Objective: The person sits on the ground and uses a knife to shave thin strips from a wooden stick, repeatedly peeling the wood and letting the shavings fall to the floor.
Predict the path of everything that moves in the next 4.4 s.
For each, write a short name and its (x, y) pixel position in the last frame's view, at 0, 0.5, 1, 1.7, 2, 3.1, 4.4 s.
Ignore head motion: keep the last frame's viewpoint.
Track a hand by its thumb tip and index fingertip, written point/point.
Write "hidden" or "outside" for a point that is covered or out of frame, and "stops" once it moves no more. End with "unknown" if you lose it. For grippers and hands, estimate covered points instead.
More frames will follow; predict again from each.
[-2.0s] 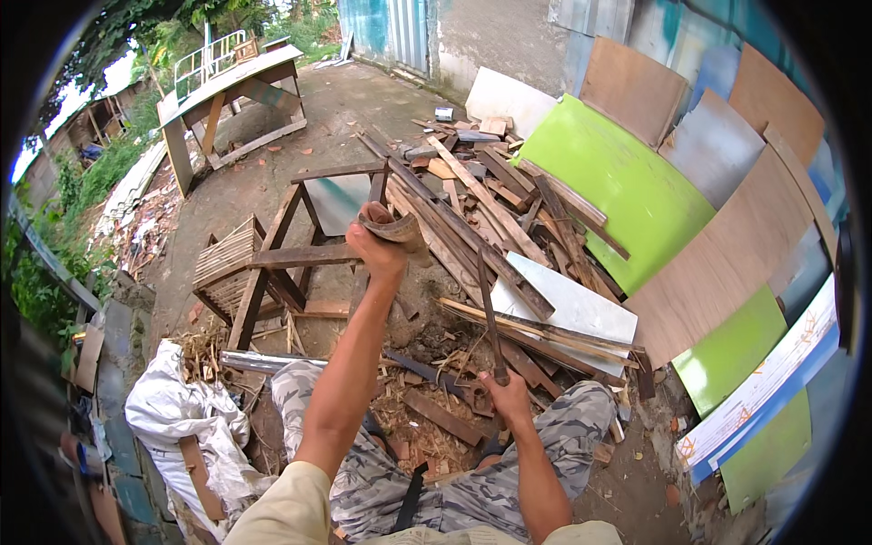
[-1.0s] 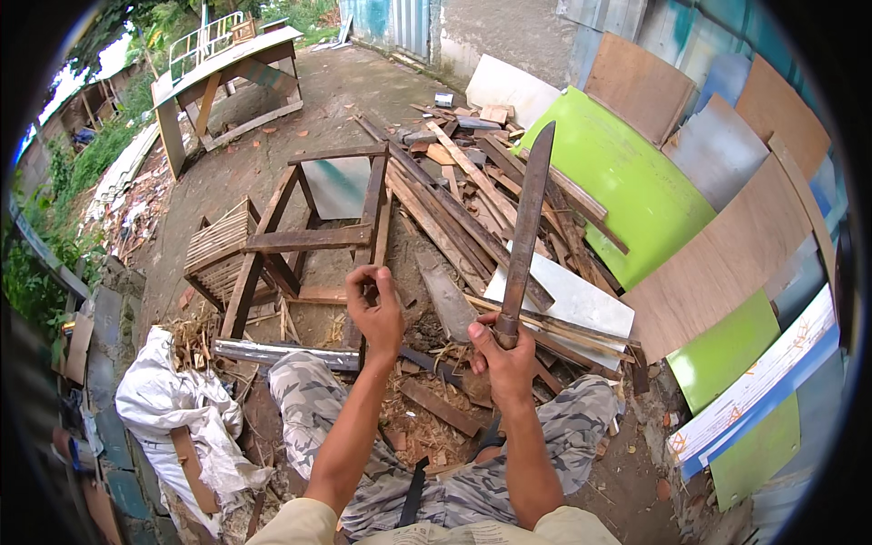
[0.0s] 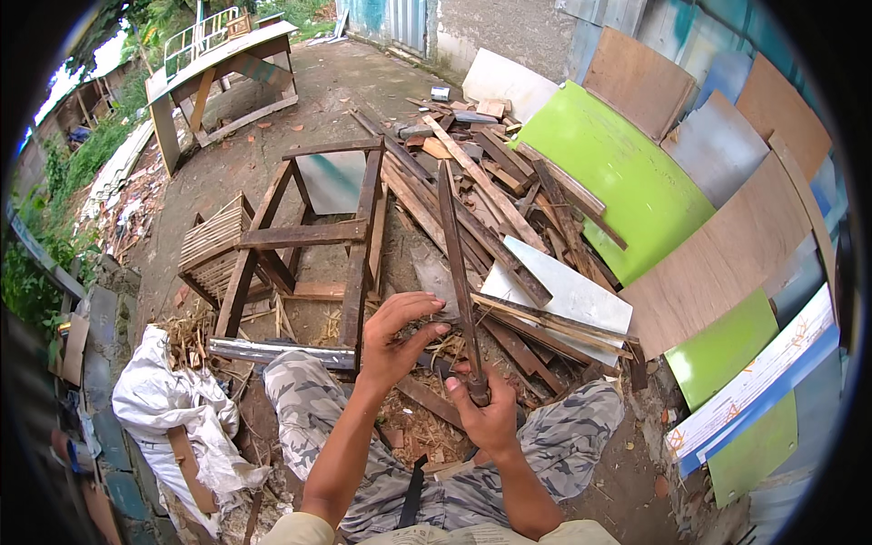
machete with wooden handle: (459, 279) (443, 287) (439, 281) (443, 281) (443, 278) (447, 274) (478, 253)
wide bamboo stick: (435, 282) (435, 282) (435, 282) (435, 282) (435, 282) (435, 282) (437, 240)
left hand: (441, 329)/(435, 307) (439, 326)/(430, 304) (440, 320)/(433, 298) (440, 322)/(434, 299) (439, 323)/(433, 299) (445, 324)/(435, 302) (578, 189)/(613, 139)
right hand: (452, 381)/(459, 370) (445, 376)/(454, 367) (447, 371)/(457, 363) (451, 372)/(462, 372) (450, 374)/(461, 368) (446, 371)/(458, 369) (473, 316)/(485, 327)

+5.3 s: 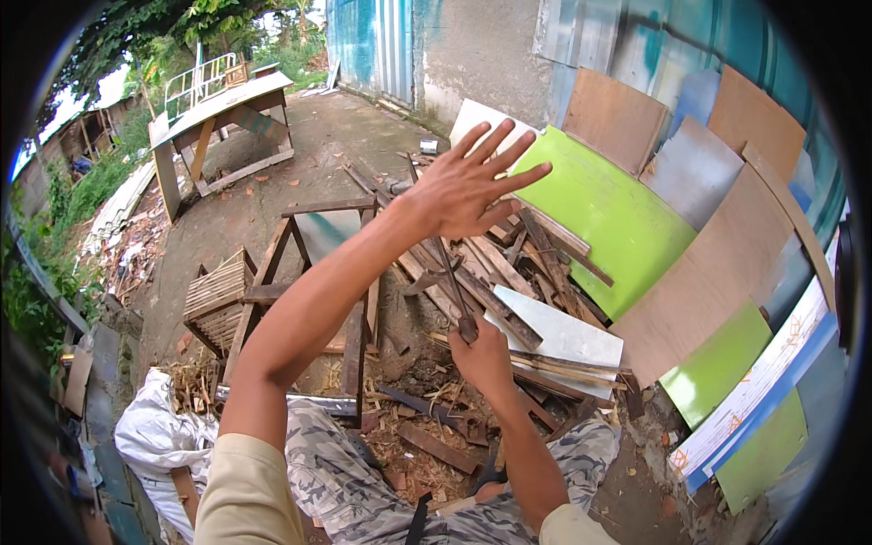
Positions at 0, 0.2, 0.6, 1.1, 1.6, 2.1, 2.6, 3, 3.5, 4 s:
machete with wooden handle: (451, 279) (464, 288) (458, 278) (472, 271) (459, 238) (445, 237) (447, 238) (427, 212) (439, 203) (427, 230)
wide bamboo stick: (425, 281) (438, 282) (435, 280) (445, 279) (438, 264) (430, 265) (438, 264) (432, 253) (433, 243) (430, 244)
left hand: (521, 206)/(549, 168) (532, 218)/(563, 172) (509, 215)/(520, 173) (444, 240)/(447, 228) (430, 218)/(431, 204) (491, 180)/(514, 146) (444, 222)/(446, 203) (417, 206)/(420, 188) (431, 177)/(435, 173) (414, 217)/(416, 204)
right hand: (453, 332)/(464, 336) (463, 338)/(475, 340) (459, 329)/(470, 336) (480, 320)/(493, 325) (486, 287)/(497, 288) (469, 305)/(480, 310) (473, 297)/(482, 302) (475, 269)/(483, 261) (467, 272)/(476, 276) (468, 280)/(471, 275)

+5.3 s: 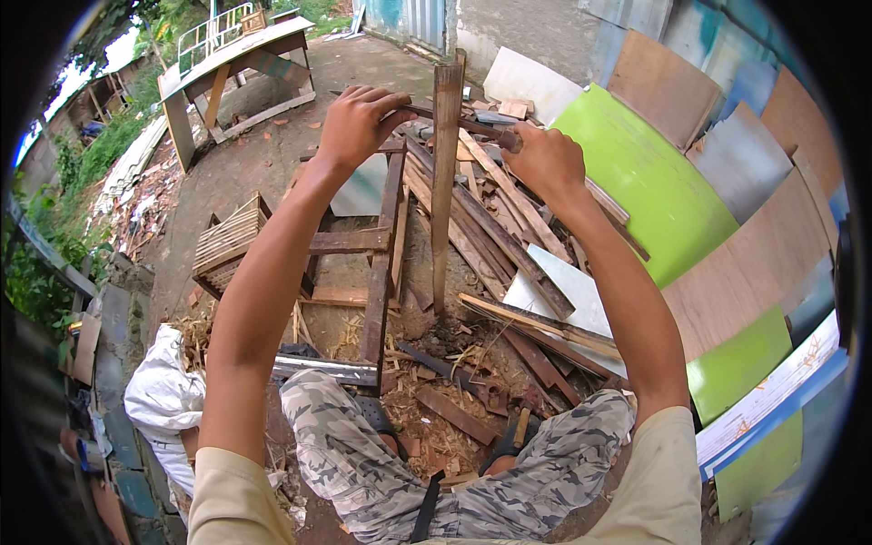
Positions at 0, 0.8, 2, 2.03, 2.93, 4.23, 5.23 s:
machete with wooden handle: (425, 113) (468, 145) (463, 228) (463, 232) (452, 188) (460, 228) (440, 336)
wide bamboo stick: (443, 191) (455, 211) (457, 201) (456, 201) (447, 179) (454, 210) (422, 305)
left hand: (412, 115)/(403, 100) (470, 86)/(450, 69) (500, 84)/(475, 79) (502, 85)/(476, 80) (422, 177)/(420, 165) (481, 170)/(460, 166) (435, 261)/(417, 255)
right hand: (507, 157)/(520, 141) (480, 195)/(505, 182) (488, 273)/(490, 262) (488, 271)/(491, 261) (505, 232)/(505, 226) (472, 281)/(495, 270) (465, 392)/(481, 363)

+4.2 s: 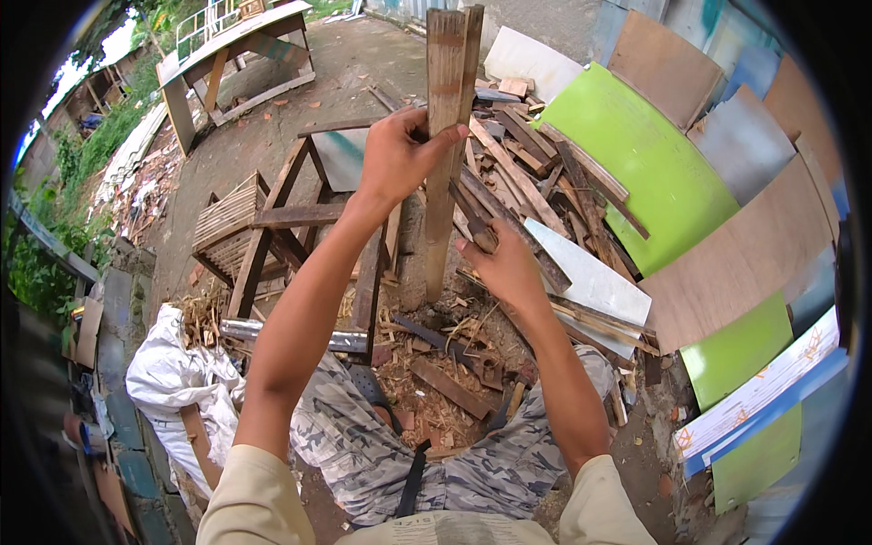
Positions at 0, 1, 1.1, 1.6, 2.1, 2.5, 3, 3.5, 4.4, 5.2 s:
machete with wooden handle: (450, 191) (427, 295) (430, 304) (455, 191) (454, 137) (417, 115) (446, 167) (449, 90) (432, 162) (445, 182)
wide bamboo stick: (441, 170) (407, 260) (408, 273) (446, 196) (450, 148) (412, 125) (438, 137) (439, 95) (421, 142) (431, 139)
left hand: (467, 131)/(448, 128) (418, 215)/(403, 212) (408, 232)/(396, 227) (339, 215)/(352, 220) (359, 233)/(363, 242) (358, 236)/(361, 244) (365, 235)/(365, 245) (358, 232)/(359, 242) (367, 220)/(370, 231) (365, 225)/(366, 237)
right hand: (461, 241)/(486, 233) (452, 353)/(469, 325) (451, 359)/(467, 330) (488, 278)/(509, 255) (465, 175)/(485, 164) (444, 159)/(458, 149) (454, 202)/(466, 186) (475, 154)/(483, 142) (452, 187)/(459, 180) (460, 210)/(468, 202)

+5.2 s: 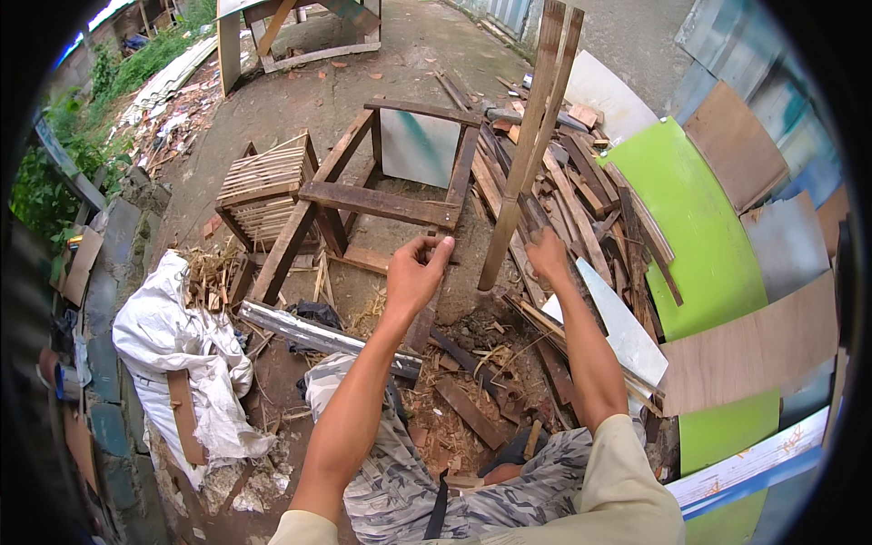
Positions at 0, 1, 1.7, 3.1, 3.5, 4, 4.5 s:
machete with wooden handle: (525, 207) (557, 144) (541, 207) (475, 362) (481, 352) (557, 362) (541, 365)
wide bamboo stick: (522, 157) (554, 131) (545, 144) (515, 243) (502, 249) (501, 257) (471, 265)
left hand: (453, 242)/(445, 253) (437, 240)/(433, 251) (454, 247)/(446, 255) (516, 273)/(502, 273) (504, 269)/(486, 270) (507, 277)/(494, 281) (475, 255)/(471, 265)
right hand: (534, 241)/(542, 234) (575, 208)/(577, 202) (551, 253)/(559, 248) (507, 400)/(511, 389) (506, 398)/(508, 390) (548, 411)/(558, 406) (534, 409)/(547, 404)

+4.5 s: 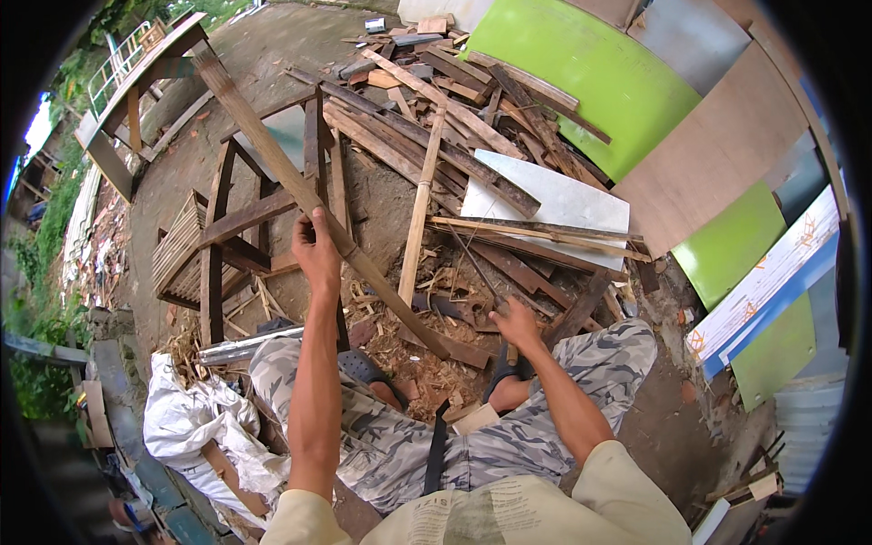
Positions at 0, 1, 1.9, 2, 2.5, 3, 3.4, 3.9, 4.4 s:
machete with wooden handle: (477, 268) (450, 277) (398, 231) (400, 224) (444, 162) (566, 175) (532, 187) (467, 230) (478, 220)
wide bamboo stick: (320, 218) (283, 286) (271, 284) (272, 283) (276, 278) (263, 285) (254, 276) (285, 254) (295, 278)
narrow split bamboo strip: (421, 207) (421, 207) (421, 207) (333, 161) (362, 183) (514, 209) (532, 246) stops
left hand: (314, 208)/(324, 217) (233, 247)/(253, 241) (256, 271)/(283, 263) (257, 270)/(284, 263) (249, 257)/(275, 249) (228, 272)/(253, 257) (225, 271)/(251, 250) (295, 244)/(311, 241) (315, 245)/(294, 235)
right hand: (492, 314)/(505, 303) (464, 317)/(477, 312) (399, 269)/(409, 259) (400, 264)/(409, 254) (426, 217)/(441, 209) (511, 219)/(533, 217) (516, 238)/(528, 233) (489, 294)/(498, 279) (490, 284)/(501, 276)

